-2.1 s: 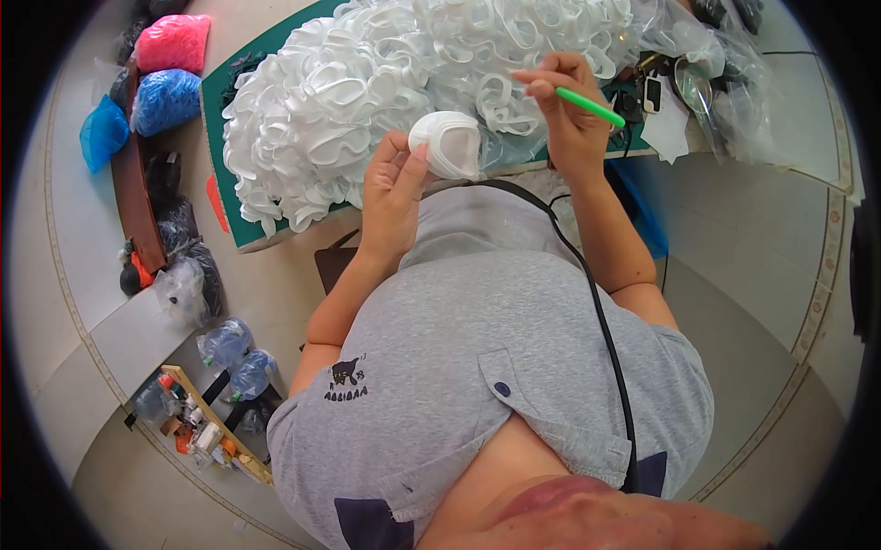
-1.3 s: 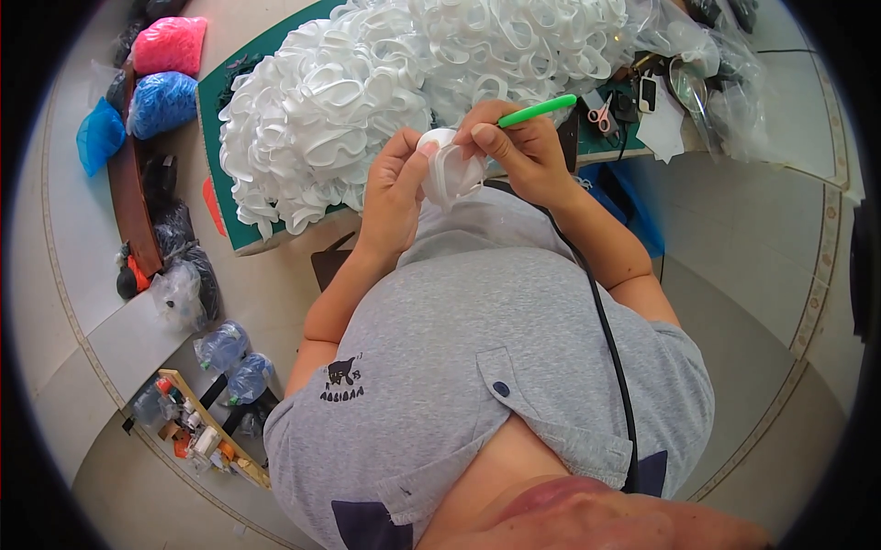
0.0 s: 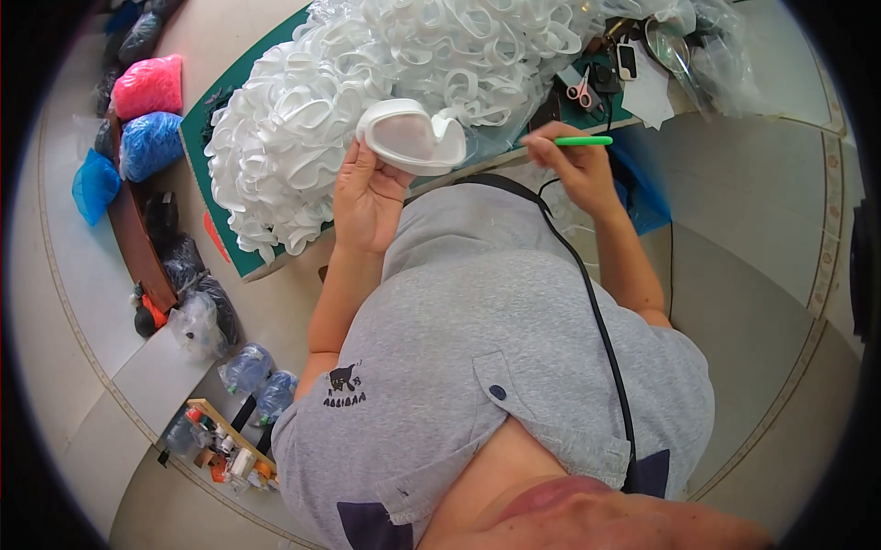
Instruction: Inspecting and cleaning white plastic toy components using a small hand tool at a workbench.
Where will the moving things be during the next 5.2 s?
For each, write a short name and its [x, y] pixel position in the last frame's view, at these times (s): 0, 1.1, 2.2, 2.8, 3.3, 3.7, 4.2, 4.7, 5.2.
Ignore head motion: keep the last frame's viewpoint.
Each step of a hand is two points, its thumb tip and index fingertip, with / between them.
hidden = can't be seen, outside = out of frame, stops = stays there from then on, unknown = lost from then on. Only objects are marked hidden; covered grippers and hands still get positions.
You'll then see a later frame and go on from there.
green-handled hand tool: [577, 142] [457, 144] [481, 77] [598, 135] [467, 139] [539, 75] [662, 222] [599, 153] [492, 120]
white plastic goggle frame: [410, 137] [370, 140] [426, 157] [413, 157] [407, 150] [412, 122] outside hidden hidden
white plastic scrap strip: hidden hidden hidden hidden hidden [480, 87] [626, 190] hidden hidden
left hand: [357, 147]/[371, 122] [364, 151]/[360, 132] [404, 133]/[442, 148] [387, 169]/[405, 143] [395, 141]/[395, 136] [418, 156]/[416, 153] [452, 30]/[442, 5] [402, 171]/[407, 160] [345, 86]/[336, 85]
right hand: [540, 143]/[533, 149] [405, 156]/[398, 145] [455, 88]/[433, 96] [583, 157]/[586, 157] [425, 145]/[428, 138] [505, 62]/[507, 63] [644, 221]/[649, 219] [585, 146]/[581, 136] [472, 114]/[457, 105]

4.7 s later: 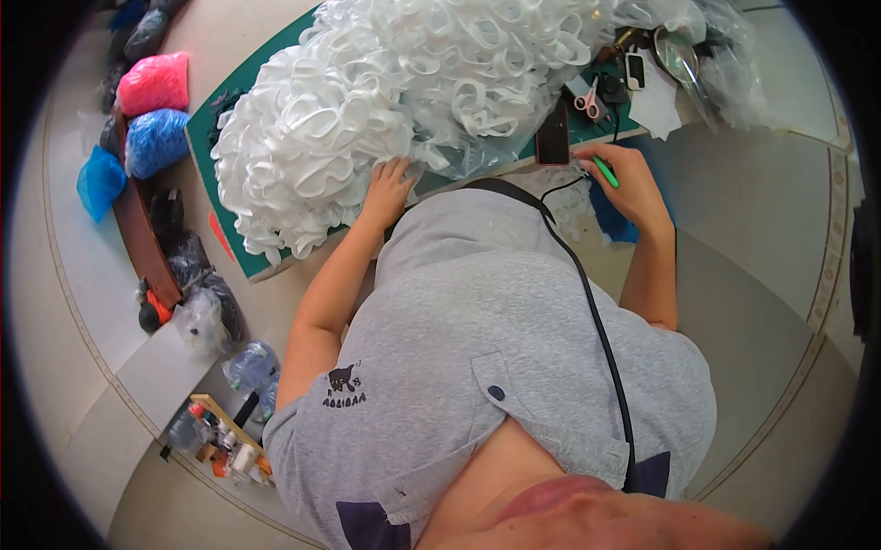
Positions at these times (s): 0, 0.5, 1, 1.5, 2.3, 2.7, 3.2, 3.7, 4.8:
green-handled hand tool: [603, 170] [497, 139] [437, 118] [442, 138] [444, 140] [473, 123] [564, 80] [526, 74] [517, 81]
white plastic goggle frame: hidden hidden [386, 117] [390, 140] [400, 151] [386, 124] [482, 73] [449, 96] [435, 98]
left hand: [408, 180]/[414, 169] [353, 95]/[344, 95] [379, 122]/[368, 110] [369, 126]/[367, 126] [385, 140]/[386, 141] [305, 142]/[315, 140] [207, 170]/[213, 171] [442, 120]/[434, 89] [355, 118]/[363, 120]
right hand: [589, 164]/[585, 154] [478, 133]/[463, 123] [397, 119]/[401, 115] [405, 135]/[408, 136] [408, 134]/[407, 132] [432, 118]/[425, 117] [538, 59]/[518, 55] [496, 65]/[477, 67] [482, 60]/[461, 63]

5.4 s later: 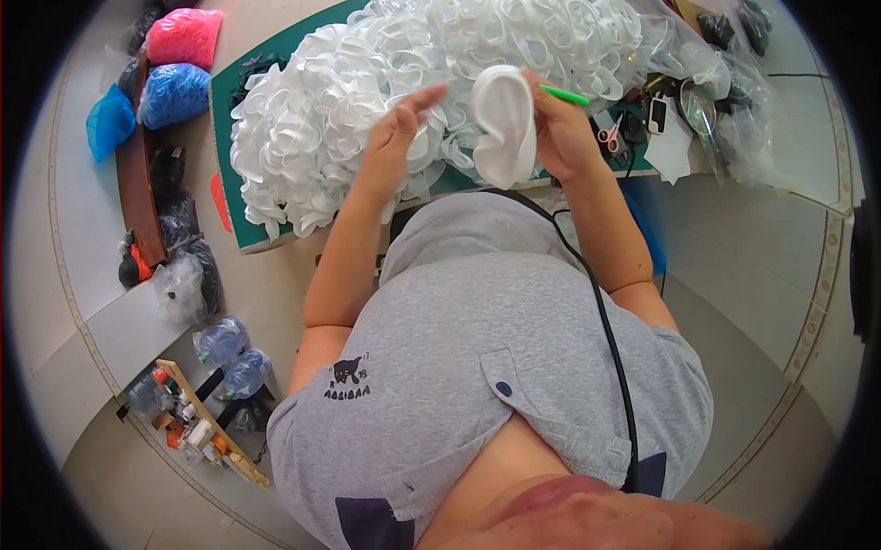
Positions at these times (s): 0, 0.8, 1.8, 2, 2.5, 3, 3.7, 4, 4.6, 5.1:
green-handled hand tool: [562, 95] [543, 152] [612, 127] [619, 107] [544, 149] [514, 170] [603, 122] [639, 186] [547, 164] [527, 149]
white plastic goggle frame: [502, 124] [452, 103] [513, 162] [527, 161] [490, 138] [472, 157] [447, 124] [427, 129] [456, 173] [442, 192]
left hand: [421, 106]/[425, 86] [442, 121]/[450, 103] [474, 119]/[520, 180] [493, 116]/[536, 159] [489, 121]/[510, 124] [448, 111]/[480, 159] [407, 105]/[454, 101] [381, 105]/[423, 96] [450, 119]/[454, 136] [447, 116]/[454, 143]
right hand: [535, 79]/[510, 74] [483, 139]/[487, 123] [564, 110]/[551, 99] [582, 112]/[562, 99] [522, 127]/[516, 104] [500, 147]/[487, 126] [585, 90]/[579, 84] [624, 167]/[621, 161] [513, 149]/[513, 128] [483, 131]/[482, 118]

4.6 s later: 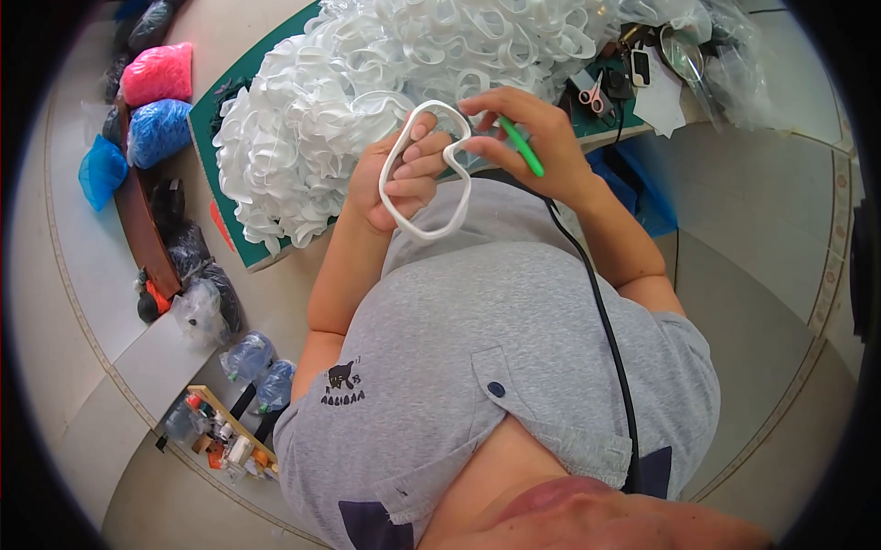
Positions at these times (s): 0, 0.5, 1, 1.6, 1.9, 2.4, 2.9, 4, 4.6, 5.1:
green-handled hand tool: [519, 143] [495, 131] [582, 121] [489, 176] [498, 188] [547, 197] [502, 194] [502, 199] [508, 198] [501, 189]
white plastic goggle frame: [425, 169] [414, 191] [451, 102] [426, 189] [425, 198] [424, 179] [440, 203] stops
left hand: [410, 114]/[415, 132] [406, 112]/[415, 140] [365, 133]/[394, 107] [406, 133]/[430, 129] [412, 143]/[425, 144] [413, 138]/[442, 126] [437, 150]/[441, 154] [438, 154]/[441, 158] [446, 154]/[458, 162] [438, 153]/[442, 156]
right hand: [479, 134]/[476, 111] [444, 121]/[442, 107] [529, 73]/[534, 71] [453, 150]/[424, 130] [458, 160]/[425, 145] [499, 164]/[474, 147] [463, 167]/[431, 150] [460, 178]/[433, 164] stops

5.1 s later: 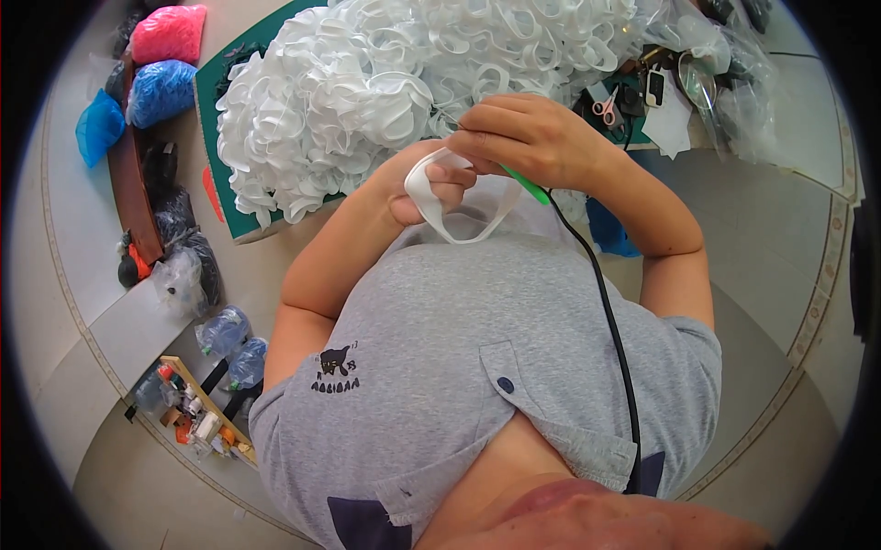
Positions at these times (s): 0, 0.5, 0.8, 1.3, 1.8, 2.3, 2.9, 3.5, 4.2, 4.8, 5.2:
green-handled hand tool: [524, 183] [519, 189] [517, 194] [611, 175] [610, 192] [537, 163] [541, 150] [632, 171] [589, 151] outside [449, 104]
white plastic goggle frame: [460, 192] [461, 194] [462, 195] [447, 165] [454, 156] [468, 184] [473, 194] [447, 165] [516, 130] outside hidden
left hand: [461, 140]/[466, 143] [466, 134]/[465, 141] [467, 136]/[472, 145] [447, 117]/[468, 120] [453, 113]/[469, 117] [467, 142]/[478, 145] [486, 152]/[494, 161] [450, 121]/[456, 127] [501, 126]/[499, 106] [368, 116]/[364, 108] [359, 128]/[355, 117]
right hand: [481, 163]/[459, 143] [478, 166]/[450, 148] [474, 170]/[446, 151] [581, 158]/[580, 150] [588, 183]/[594, 175] [506, 140]/[494, 127] [496, 155]/[503, 141] [585, 138]/[598, 150] [558, 139]/[564, 137] outside [435, 105]/[444, 90]

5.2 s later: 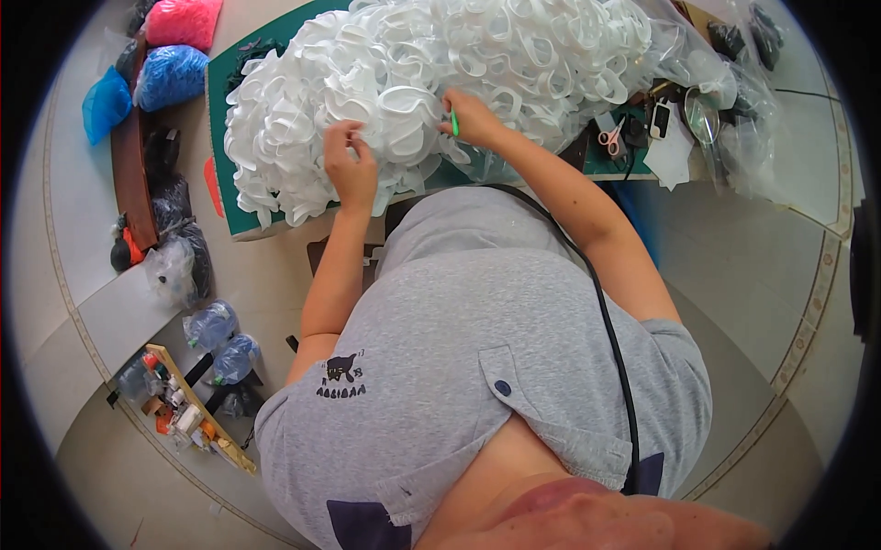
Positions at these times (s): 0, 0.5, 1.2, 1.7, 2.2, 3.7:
green-handled hand tool: [454, 122] [483, 157] [466, 150] [471, 176] [446, 150] [440, 124]
white plastic goggle frame: [402, 118] [390, 126] [385, 138] [374, 135] [379, 138] [393, 155]
left hand: [367, 139]/[363, 128] [365, 124]/[380, 110] [408, 157]/[389, 120] [397, 154]/[379, 120] [394, 149]/[377, 119] [392, 155]/[396, 141]
right hand: [440, 123]/[451, 108] [441, 157]/[466, 147] [416, 144]/[444, 131] [430, 162]/[449, 153] [412, 140]/[432, 133] [392, 127]/[419, 123]

